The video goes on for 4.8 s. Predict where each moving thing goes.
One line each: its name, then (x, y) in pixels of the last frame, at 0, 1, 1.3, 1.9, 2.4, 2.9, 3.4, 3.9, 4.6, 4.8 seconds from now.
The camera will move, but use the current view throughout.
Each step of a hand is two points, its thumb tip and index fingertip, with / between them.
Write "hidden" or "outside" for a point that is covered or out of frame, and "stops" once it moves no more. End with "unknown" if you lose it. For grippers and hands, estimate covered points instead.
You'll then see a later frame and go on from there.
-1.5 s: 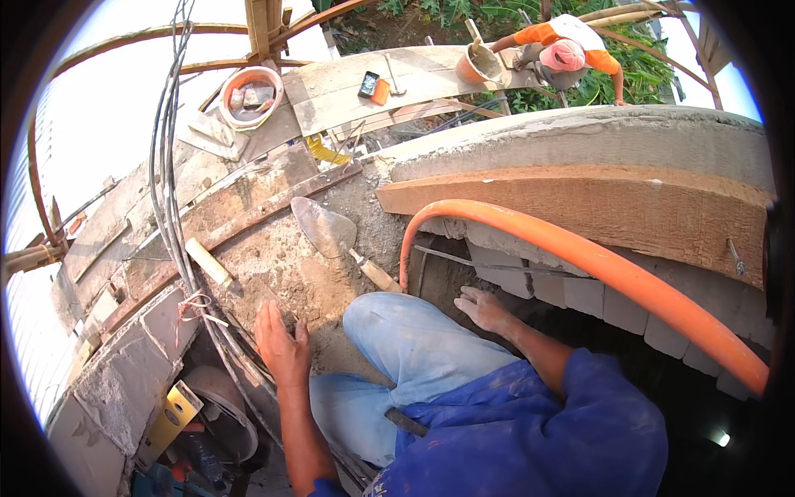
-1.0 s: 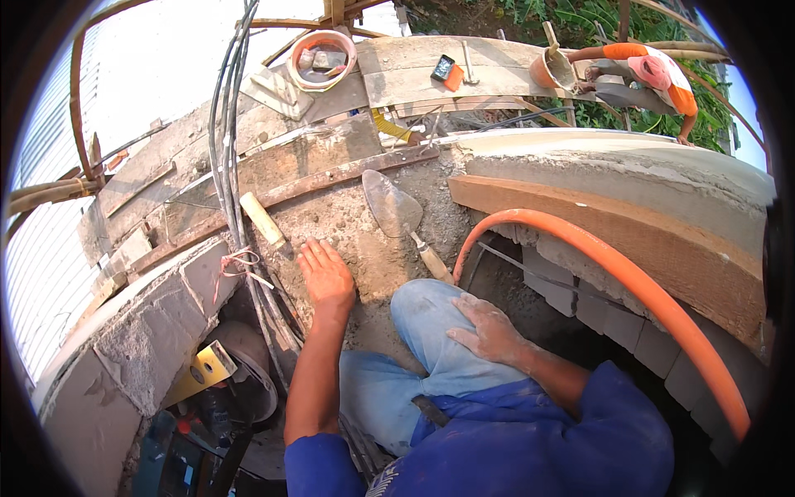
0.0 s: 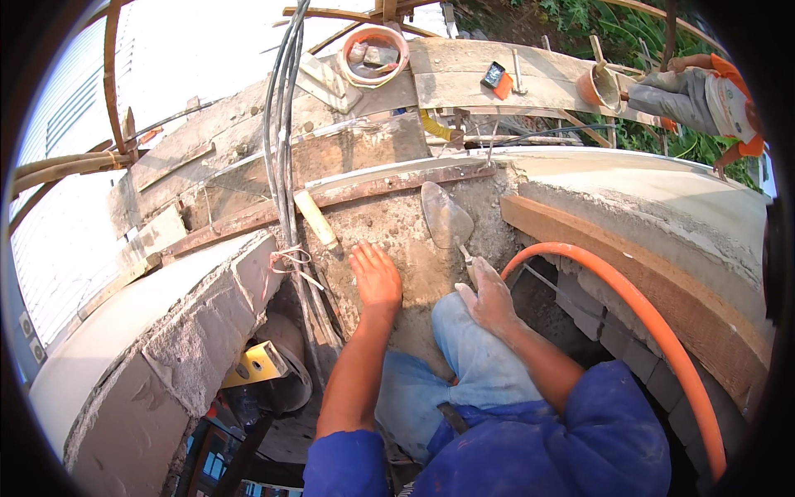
black nail box with orange lid: (497, 80) (497, 80) (497, 80) (497, 80) (497, 80) (497, 80) (497, 80) (497, 80) (424, 249) (422, 248)
right hand: (460, 287)/(475, 260) (593, 405)/(522, 444) (598, 396)/(534, 431) (509, 167)/(405, 158) (407, 191)/(401, 184) (349, 127)/(345, 104) (355, 144)/(360, 126) (421, 223)/(417, 217) (457, 211)/(468, 192) (466, 214)/(478, 202)

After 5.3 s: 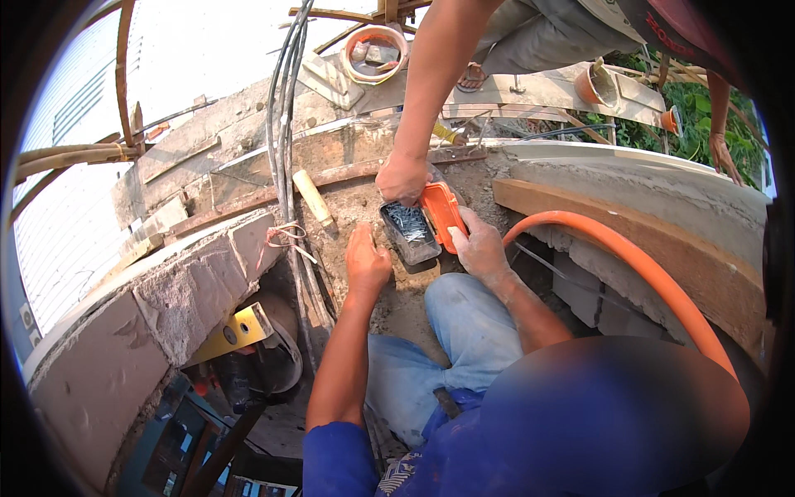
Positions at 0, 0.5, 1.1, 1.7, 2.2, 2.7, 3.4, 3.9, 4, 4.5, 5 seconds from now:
black nail box with orange lid: (422, 227) (415, 231) (420, 230) (486, 217) (486, 227) stops
rectangular wooden plastering float: (330, 81) (330, 81) (330, 81) (330, 81) (330, 81) (409, 75) (370, 282) (380, 325) (380, 324) (386, 300) (397, 287)
left hand: (382, 246)/(365, 222) (394, 229)/(397, 226) (404, 225)/(393, 222) (476, 218)/(465, 215) (372, 346)/(357, 335) (374, 322)/(352, 306) (389, 343)/(352, 312) (394, 384)/(367, 356) (394, 388)/(367, 359) (414, 381)/(378, 354) (440, 375)/(407, 358)
right hand: (454, 230)/(455, 207) (413, 270)/(420, 232) (422, 244)/(424, 228) (477, 278)/(489, 238) (404, 92)/(435, 86) (417, 70)/(429, 62) (468, 291)/(462, 287) (462, 258)/(470, 241) (473, 266)/(476, 250) (493, 346)/(477, 332) (506, 348)/(501, 309)

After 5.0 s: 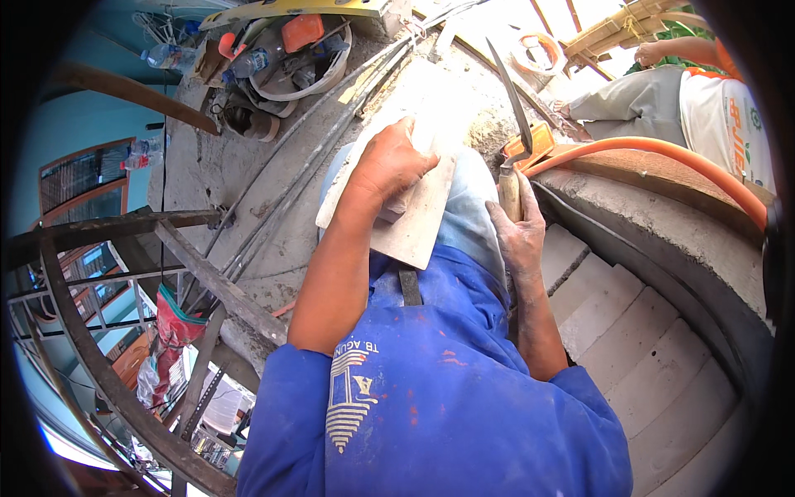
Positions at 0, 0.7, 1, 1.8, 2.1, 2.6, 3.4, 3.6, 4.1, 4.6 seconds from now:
pointed steel trowel with wooden handle: (520, 130) (520, 130) (520, 130) (546, 220) (627, 376) hidden hidden hidden hidden hidden
rectangular wooden plastering float: (402, 162) (397, 183) (416, 195) (469, 370) outside hidden hidden hidden hidden hidden
left hand: (432, 158)/(417, 132) (413, 180)/(395, 142) (429, 199)/(412, 155) (471, 341)/(464, 291) (449, 476)/(443, 428) unknown
right hand: (486, 209)/(508, 175) (530, 184)/(548, 187) (546, 171)/(563, 176) (508, 299)/(514, 284) (550, 423)/(565, 413) outside unknown

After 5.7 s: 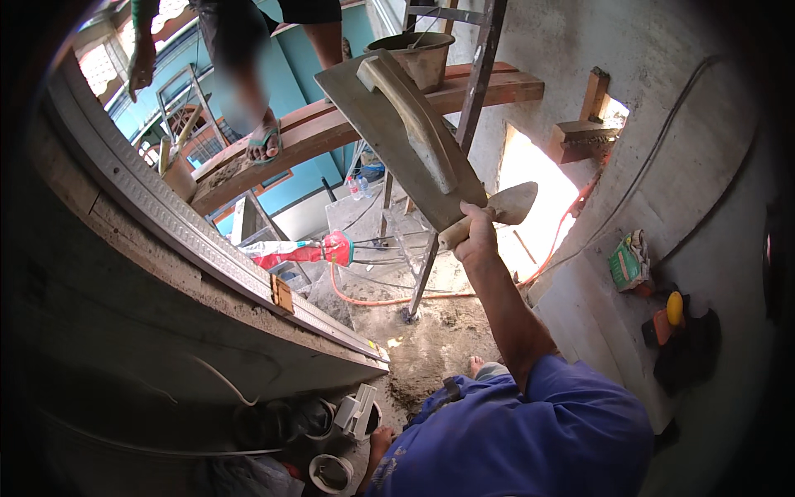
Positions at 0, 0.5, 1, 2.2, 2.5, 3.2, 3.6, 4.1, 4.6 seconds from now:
pointed steel trowel with wooden handle: (503, 209) (460, 185) (485, 139) (620, 75) (630, 96) (601, 112) (606, 110) (617, 142) (614, 157)
rectangular wooden plastering float: (405, 134) (365, 122) (278, 14) hidden hidden hidden hidden hidden hidden
left hand: (393, 428)/(392, 433) (395, 433)/(395, 436) (400, 431)/(397, 434) (410, 428)/(410, 429) (405, 413)/(403, 413) (417, 443)/(417, 445) (412, 412)/(411, 414) (409, 421)/(408, 422) (414, 416)/(414, 419)
right hand: (463, 200)/(462, 199) (419, 175)/(423, 178) (441, 168)/(446, 161) (644, 100)/(643, 91) (658, 119)/(651, 108) (618, 120)/(612, 112) (635, 123)/(632, 121) (621, 156)/(631, 161) (598, 162)/(603, 168)

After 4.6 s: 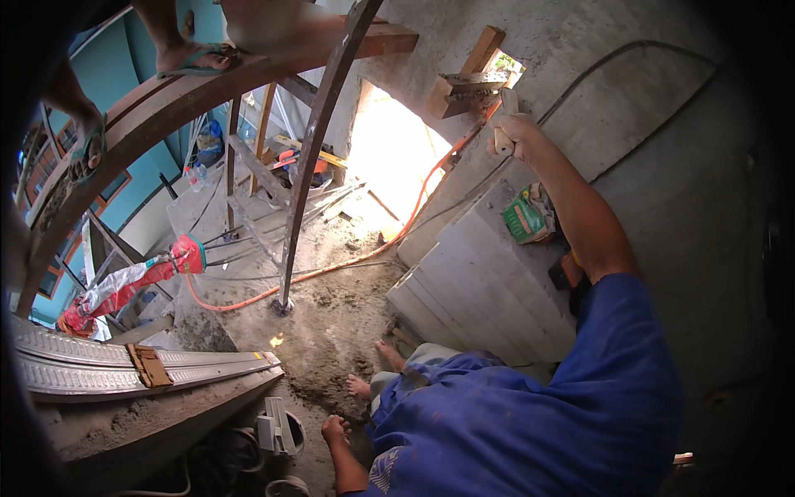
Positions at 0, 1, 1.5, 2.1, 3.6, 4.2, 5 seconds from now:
pointed steel trowel with wooden handle: (507, 112) (461, 152) (413, 284) (379, 273) (356, 210) (349, 254) (354, 279)
left hand: (336, 416)/(338, 419) (308, 405)/(308, 404) (352, 474)/(354, 474) (374, 353)/(365, 350) (352, 331)/(344, 317) (363, 321)/(356, 309) (373, 340)/(364, 326)
right hand: (489, 117)/(492, 123) (491, 190)/(484, 186) (421, 296)/(417, 299) (376, 293)/(379, 293) (364, 227)/(364, 219) (354, 275)/(357, 263) (364, 302)/(362, 294)

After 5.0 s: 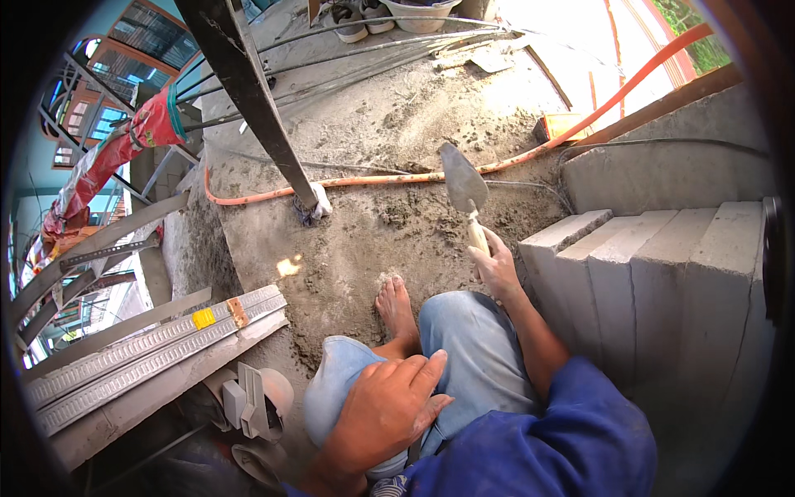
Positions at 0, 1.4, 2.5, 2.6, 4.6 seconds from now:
pointed steel trowel with wooden handle: (468, 193) (447, 179) (454, 205) (445, 200) (372, 318)
left hand: (447, 404)/(442, 357) (438, 416)/(431, 370) (486, 410)/(475, 385) (497, 403)/(487, 387) (114, 387)/(117, 390)
right hand: (473, 248)/(476, 228) (466, 211)/(466, 200) (473, 233)/(471, 231) (480, 228)/(479, 227) (402, 311)/(408, 296)

